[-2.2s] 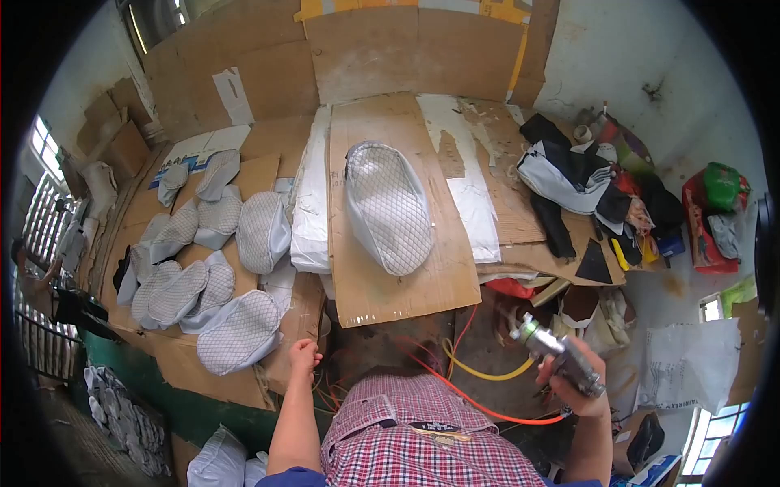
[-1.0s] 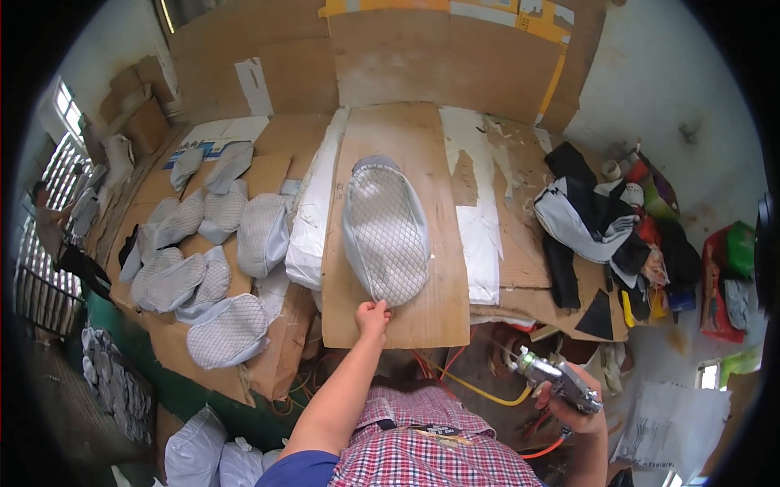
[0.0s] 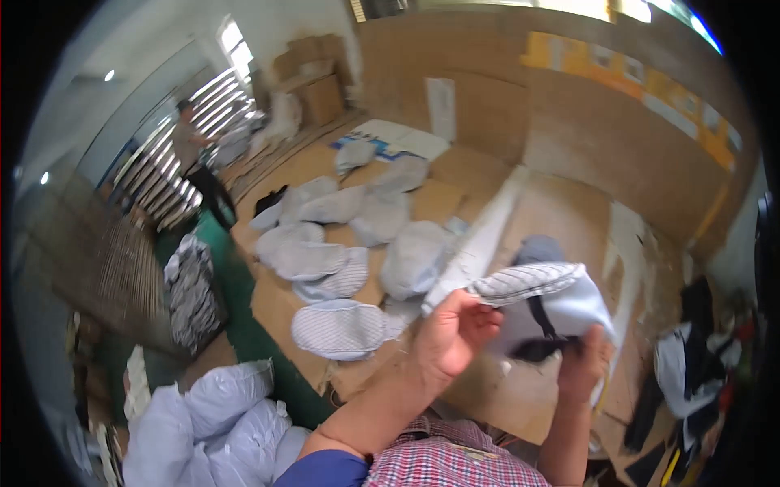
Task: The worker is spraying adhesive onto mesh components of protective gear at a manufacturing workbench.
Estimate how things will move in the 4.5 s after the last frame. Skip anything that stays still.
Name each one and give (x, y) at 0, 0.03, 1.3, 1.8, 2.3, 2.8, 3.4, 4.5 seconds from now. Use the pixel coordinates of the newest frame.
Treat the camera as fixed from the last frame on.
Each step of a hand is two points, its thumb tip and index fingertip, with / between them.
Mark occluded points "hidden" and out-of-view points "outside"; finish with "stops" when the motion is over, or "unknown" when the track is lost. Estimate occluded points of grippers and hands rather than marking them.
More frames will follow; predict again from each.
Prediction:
grey mesh fabric cover: (546, 302) (540, 299) (418, 236) (312, 133) (305, 172) stops
grey mesh fabric cover: hidden hidden (451, 302) (549, 297) (563, 286) (514, 350) (529, 361) (528, 333)
left hand: (459, 301)/(466, 302) (450, 292)/(457, 294) (318, 229)/(326, 221) (281, 131)/(295, 129) (484, 259)/(499, 276) (492, 300)/(488, 289) (528, 363)/(527, 344) (526, 292)/(518, 284)
right hand: (591, 328)/(583, 320) (602, 327)/(592, 318) (513, 259)/(500, 250) (580, 245)/(580, 241) (584, 356)/(597, 343) (576, 363)/(581, 357) (562, 307)/(561, 303) (548, 291)/(551, 280)

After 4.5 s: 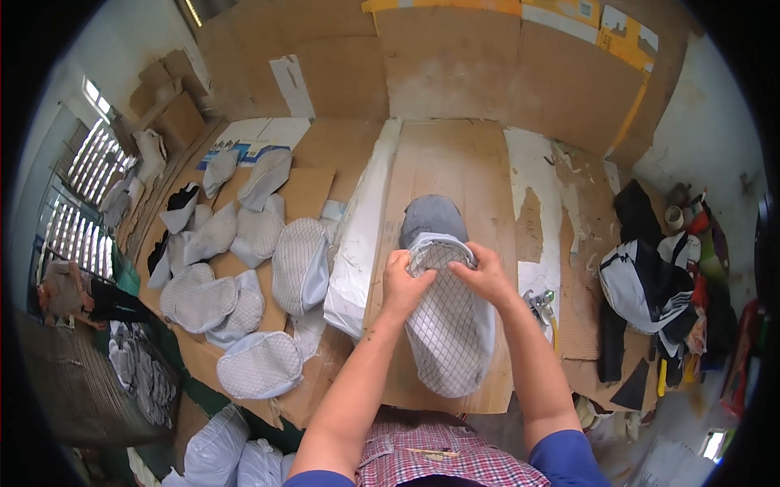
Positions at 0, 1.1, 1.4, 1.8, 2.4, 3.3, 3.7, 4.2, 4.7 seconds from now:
metal spray gun: (541, 309) (541, 309) (531, 317) (573, 334) outside outside outside outside (608, 416)
grey mesh fabric cover: (448, 317) (442, 304) (443, 301) (452, 305) (452, 305) (452, 305) (452, 305) (452, 296) (465, 311)
left hand: (430, 275)/(418, 268) (425, 268)/(404, 254) (459, 282)/(451, 250) (364, 361)/(355, 351) (341, 402)/(343, 401) (328, 421)/(331, 421) (352, 400)/(354, 398) (446, 359)/(444, 359) (410, 355)/(427, 338)
right hand: (455, 268)/(456, 252) (474, 363)/(481, 337) (519, 344)/(529, 317) (556, 346)/(564, 328) (537, 482)/(558, 454) outside outside outside/(578, 485) (591, 413)/(600, 386)

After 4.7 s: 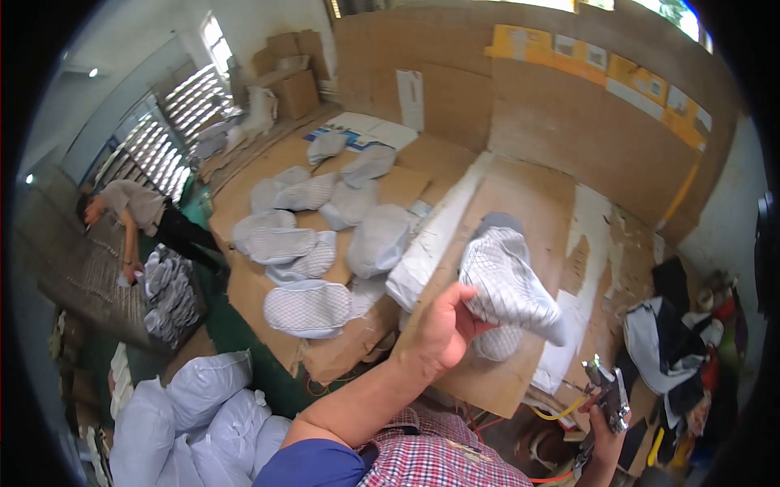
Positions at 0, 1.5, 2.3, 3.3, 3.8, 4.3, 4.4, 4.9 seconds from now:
metal spray gun: (608, 393) (583, 436) outside outside (605, 435) (484, 341) (451, 330) (380, 290)
grey mesh fabric cover: (509, 285) (276, 187) stops
grey mesh fabric cover: (497, 341) (502, 287) (499, 291) (498, 291) (494, 286) (390, 289) (349, 286) (254, 241)
left hand: (465, 289)/(479, 284) (481, 236)/(477, 224) (355, 332)/(356, 328) (465, 338)/(461, 339) (475, 340)/(474, 336) (318, 286)/(337, 276) (282, 282)/(297, 272) (190, 226)/(198, 219)
right hand: (592, 406)/(604, 385) (564, 452)/(587, 420) outside/(570, 477) outside/(591, 477) (594, 448)/(607, 417) (474, 351)/(472, 345) (440, 340)/(435, 329) (368, 301)/(367, 289)

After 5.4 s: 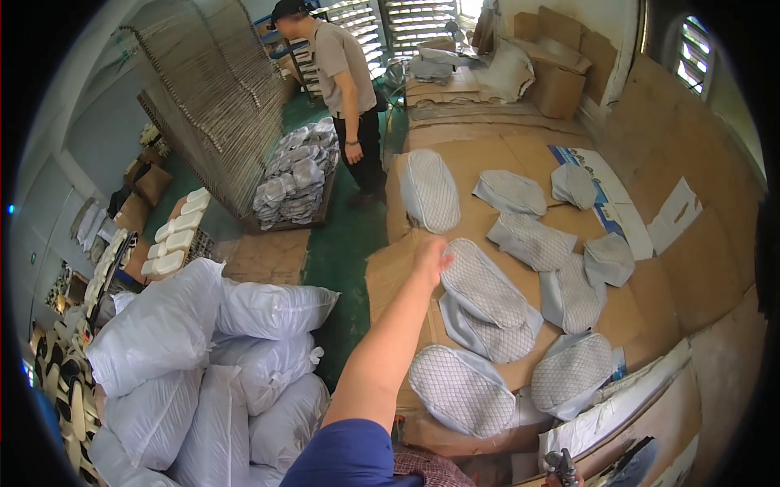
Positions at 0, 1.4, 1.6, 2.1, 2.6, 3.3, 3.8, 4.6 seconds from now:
metal spray gun: (561, 468) outside stops
left hand: (445, 237)/(446, 239) outside outside outside (520, 486)/outside outside outside outside

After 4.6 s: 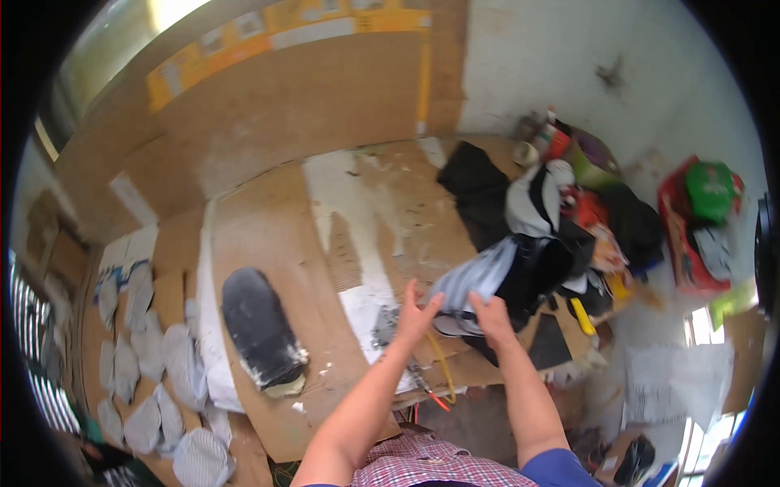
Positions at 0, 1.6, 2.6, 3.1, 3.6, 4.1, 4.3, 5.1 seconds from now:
metal spray gun: (392, 331) (392, 331) (392, 331) (422, 326) (406, 457) outside outside outside
grey mesh fabric cover: hidden (267, 336) (283, 363) (278, 359) stops
left hand: (444, 301)/(418, 285) (276, 390)/(296, 384) (274, 400)/(265, 399) (241, 299)/(241, 288) (252, 300)/(248, 287) (172, 349)/(163, 344) (215, 413)/(210, 409) (248, 450)/(244, 445)
right hand: (475, 298)/(472, 306) (237, 282)/(233, 259) (402, 366)/(401, 337) (430, 346)/(430, 314) (412, 474)/(408, 434) outside/(417, 477) outside/(437, 482) outside

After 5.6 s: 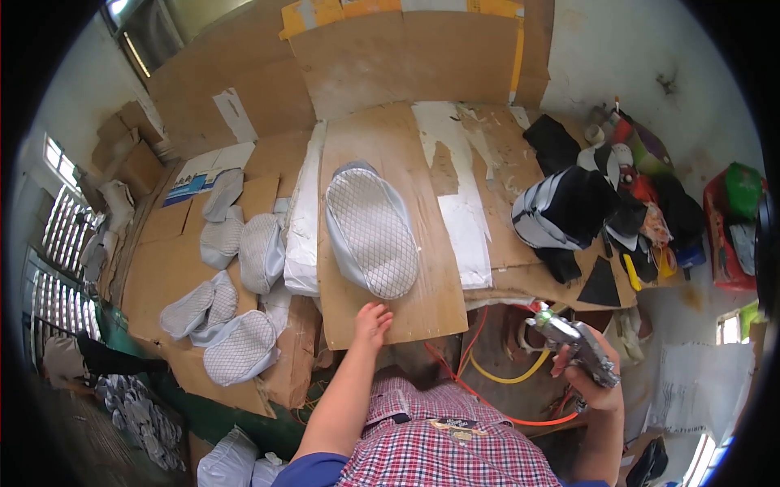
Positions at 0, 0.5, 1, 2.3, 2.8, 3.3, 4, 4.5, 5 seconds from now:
metal spray gun: (575, 345) (569, 317) (468, 232) (468, 232) (468, 232) hidden hidden hidden (469, 217)
grey mesh fabric cover: (372, 233) (368, 235) (364, 205) (278, 246) (257, 226) (202, 220) (183, 234) stops
grey mesh fabric cover: hidden hidden hidden (335, 245) (252, 271) (240, 243) (337, 256) (396, 201) (395, 219)
left hand: (378, 306)/(376, 304) (378, 292)/(379, 296) (369, 246)/(380, 241) (195, 233)/(196, 233) (169, 223)/(170, 224) (130, 211)/(136, 204) (318, 258)/(321, 244) (391, 222)/(399, 223) (364, 185)/(354, 195)
right hand: (565, 377)/(571, 332) (571, 329)/(562, 295) (426, 234)/(412, 232) (390, 151)/(378, 162) (237, 228)/(240, 227) (289, 181)/(293, 192) (352, 144)/(368, 151) (348, 102)/(357, 103) (467, 239)/(471, 232)

